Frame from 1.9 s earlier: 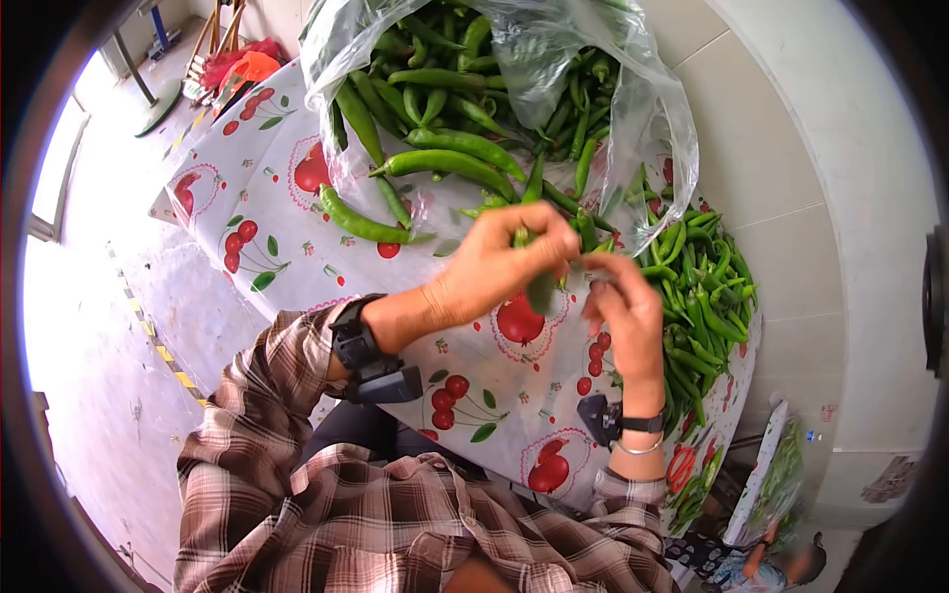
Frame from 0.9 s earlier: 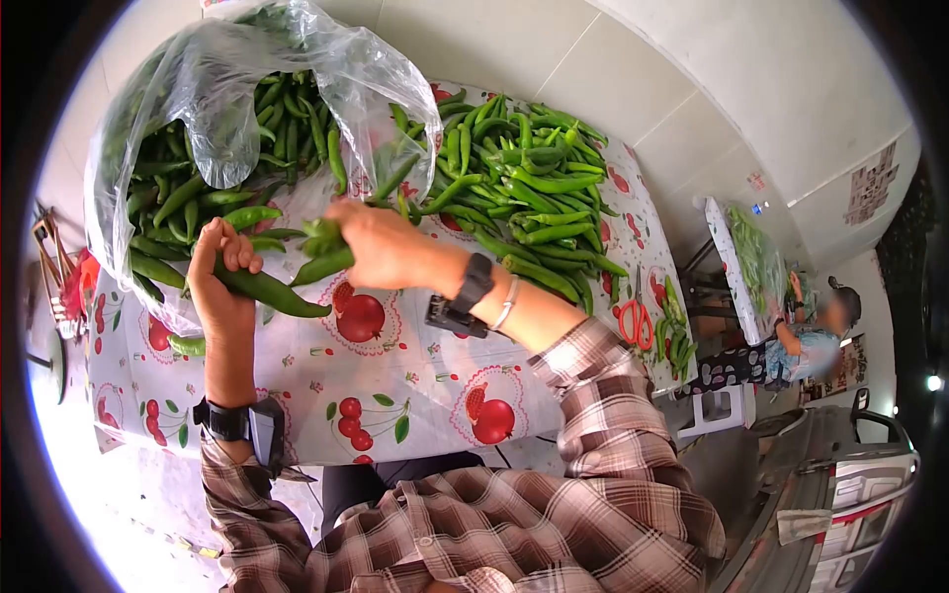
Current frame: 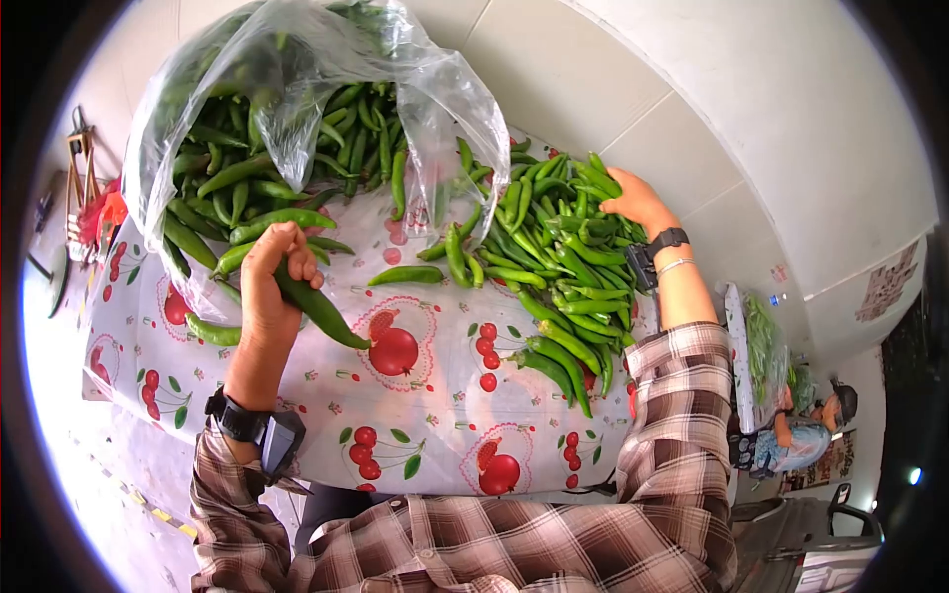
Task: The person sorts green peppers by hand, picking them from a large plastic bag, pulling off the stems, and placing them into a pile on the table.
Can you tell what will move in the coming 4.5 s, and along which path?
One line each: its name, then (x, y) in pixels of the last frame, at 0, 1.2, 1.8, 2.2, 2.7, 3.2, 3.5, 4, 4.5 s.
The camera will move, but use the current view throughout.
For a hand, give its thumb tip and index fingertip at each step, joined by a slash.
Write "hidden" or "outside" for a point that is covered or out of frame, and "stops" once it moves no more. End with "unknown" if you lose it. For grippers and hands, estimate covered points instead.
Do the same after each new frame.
handful of slim green peppers: hidden (370, 162) (398, 198) (415, 228) (617, 199) (611, 236) (608, 259) (600, 250) hidden
right hand: (601, 209)/(601, 170) (396, 160)/(353, 145) (409, 175)/(380, 174) (422, 212)/(397, 214) (588, 212)/(590, 182) (615, 247)/(614, 224) (618, 265)/(614, 238) (626, 289)/(630, 271) (429, 231)/(414, 223)

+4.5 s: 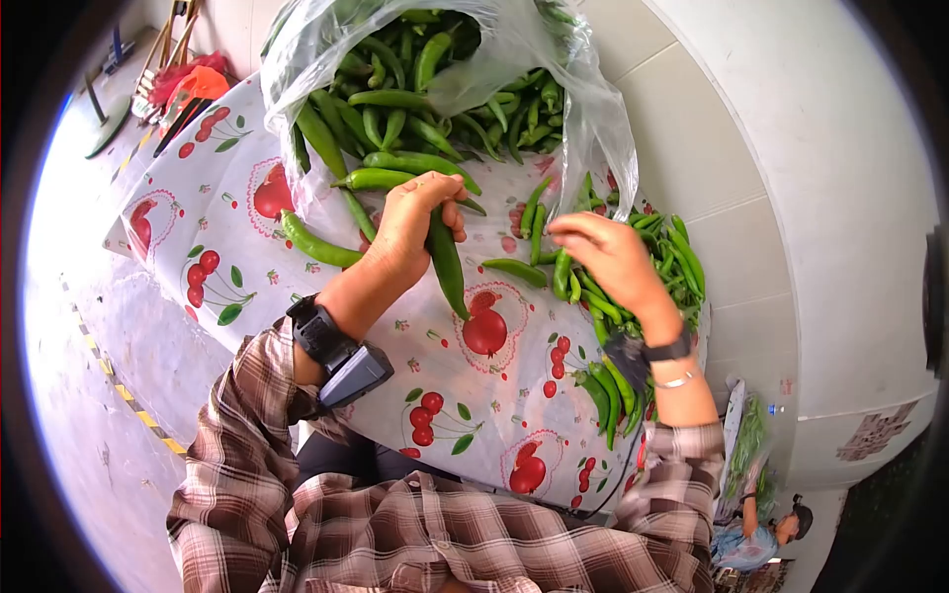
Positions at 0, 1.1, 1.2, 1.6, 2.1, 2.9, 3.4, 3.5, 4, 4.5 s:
large dark green pepper: (446, 264) (463, 261) (463, 265) (501, 294) (638, 377) hidden hidden hidden hidden hidden
pair of small green peppers: (534, 215) (463, 193) (470, 196) (505, 239) (641, 357) hidden hidden hidden hidden hidden
short green pepper: (515, 270) (515, 270) (515, 270) (515, 270) (515, 270) (511, 269) (552, 256) (553, 254) (549, 269) hidden
handful of short green peppers: (566, 276) (566, 276) (566, 276) (566, 276) (566, 276) (568, 273) (568, 272) (568, 261) (565, 267) (679, 301)
left hand: (457, 178)/(457, 193) (454, 175)/(474, 176) (455, 176)/(480, 173) (496, 200)/(518, 199) (496, 210)/(527, 219) (443, 159)/(463, 173) (460, 175)/(476, 185) stops
right hand: (573, 242)/(561, 229) (466, 231)/(487, 210) (466, 239)/(484, 215) (496, 295)/(516, 237) (640, 382)/(661, 347) (516, 285)/(513, 255) (569, 269)/(578, 253) (556, 273)/(569, 241) (550, 291)/(556, 259) (669, 290)/(676, 264)

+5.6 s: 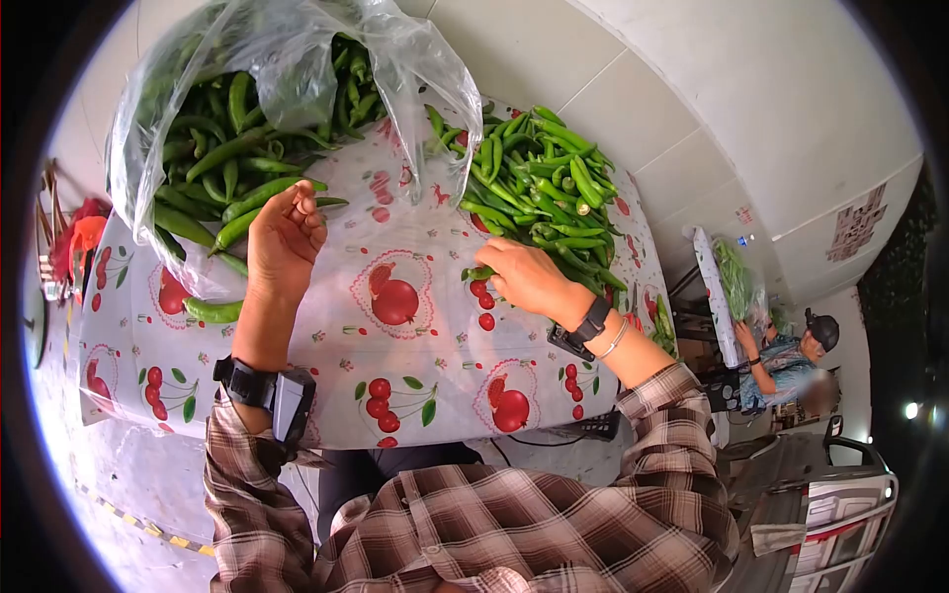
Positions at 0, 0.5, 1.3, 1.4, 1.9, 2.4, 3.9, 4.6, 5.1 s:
left hand: (291, 187)/(306, 184) (291, 188)/(308, 185) (262, 289)/(281, 286) (230, 361)/(246, 353) (222, 559)/(226, 549) (221, 506)/(227, 492) (175, 338)/(158, 317) (159, 238)/(168, 241) (132, 224)/(140, 216)
right hand: (496, 278)/(485, 265) (588, 229)/(591, 211) (493, 380)/(500, 381) (494, 385)/(500, 385) (499, 400)/(503, 398) (504, 397)/(506, 394) (502, 399)/(505, 395) (429, 395)/(405, 365) (247, 319)/(229, 293)

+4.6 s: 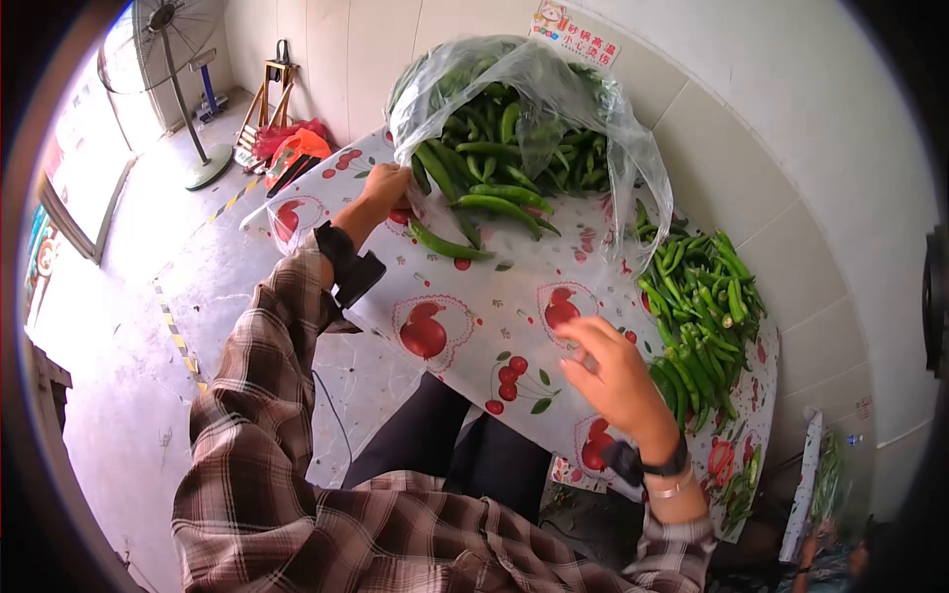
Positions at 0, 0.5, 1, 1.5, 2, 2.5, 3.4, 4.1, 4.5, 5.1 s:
large clear plastic bag of peppers: (522, 141) (522, 141) (522, 141) (508, 147) (488, 167) (512, 170) (506, 168) (514, 186) (513, 190) (512, 194)
curved light green pepper: (445, 246) (436, 245) (460, 242) (591, 204) (543, 251) (456, 291) (537, 338) (668, 381) (662, 343) (686, 313)
long light green pepper: (500, 206) (500, 206) (500, 206) (500, 206) (500, 206) (500, 206) (497, 295) (633, 337) (644, 314) (642, 309)
left hand: (409, 173)/(413, 180) (394, 148)/(403, 149) (372, 142)/(375, 145) (351, 160)/(364, 163) (329, 198)/(340, 199) (372, 211)/(374, 207) stops
right hand: (566, 365)/(562, 334) (453, 260)/(450, 236) (468, 259)/(467, 239) (562, 242)/(563, 232) (547, 282)/(544, 262) (489, 287)/(472, 259) (557, 333)/(543, 316) (669, 384)/(666, 364) (666, 355)/(670, 341) (679, 335)/(686, 322)

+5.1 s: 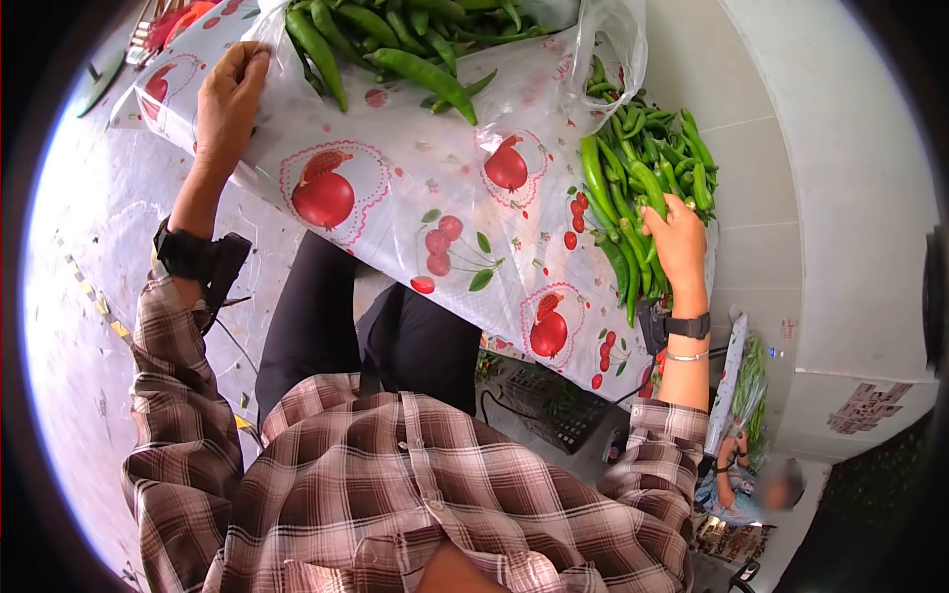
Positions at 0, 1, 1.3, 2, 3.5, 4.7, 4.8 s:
large clear plastic bag of peppers: (445, 30) (439, 26) (444, 29) (441, 32) outside outside outside
small thin green pepper: hidden (613, 210) (611, 208) (685, 303) hidden hidden hidden
bunch of long green peppers: hidden hidden hidden hidden (416, 77) (401, 62) (414, 55)
right hand: (644, 210)/(650, 197) (606, 210)/(613, 198) (615, 200)/(609, 184) (699, 290)/(688, 286) (516, 107)/(515, 86) (411, 87)/(433, 37) (415, 82)/(436, 40)

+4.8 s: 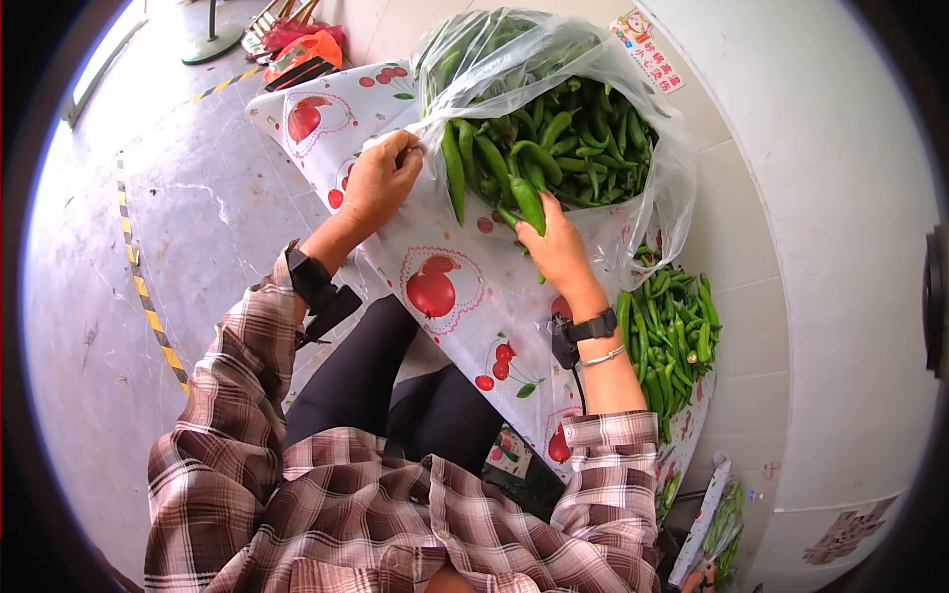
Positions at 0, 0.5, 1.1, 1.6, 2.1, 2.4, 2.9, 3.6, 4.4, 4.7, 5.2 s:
large clear plastic bag of peppers: (552, 130) (557, 146) (556, 156) (551, 156) (553, 148) (551, 148) (549, 125) (568, 135) (565, 134) (558, 152) (552, 157)
bunch of long green peppers: (526, 205) (641, 277) (697, 333) (693, 324) (663, 329) (663, 329) hidden hidden hidden hidden hidden
bunch of large green peppers: hidden (466, 164) (466, 164) (466, 164) (466, 164) (466, 164) (466, 164) (455, 154) (569, 216) (645, 308) (644, 405)
right hand: (519, 225)/(539, 193) (628, 294)/(634, 272) (677, 339)/(686, 329) (679, 332)/(686, 325) (666, 327)/(673, 321) (678, 279)/(678, 272) (477, 181)/(500, 149) (433, 187)/(470, 134) (564, 254)/(577, 202) (631, 340)/(648, 293) (633, 429)/(658, 390)

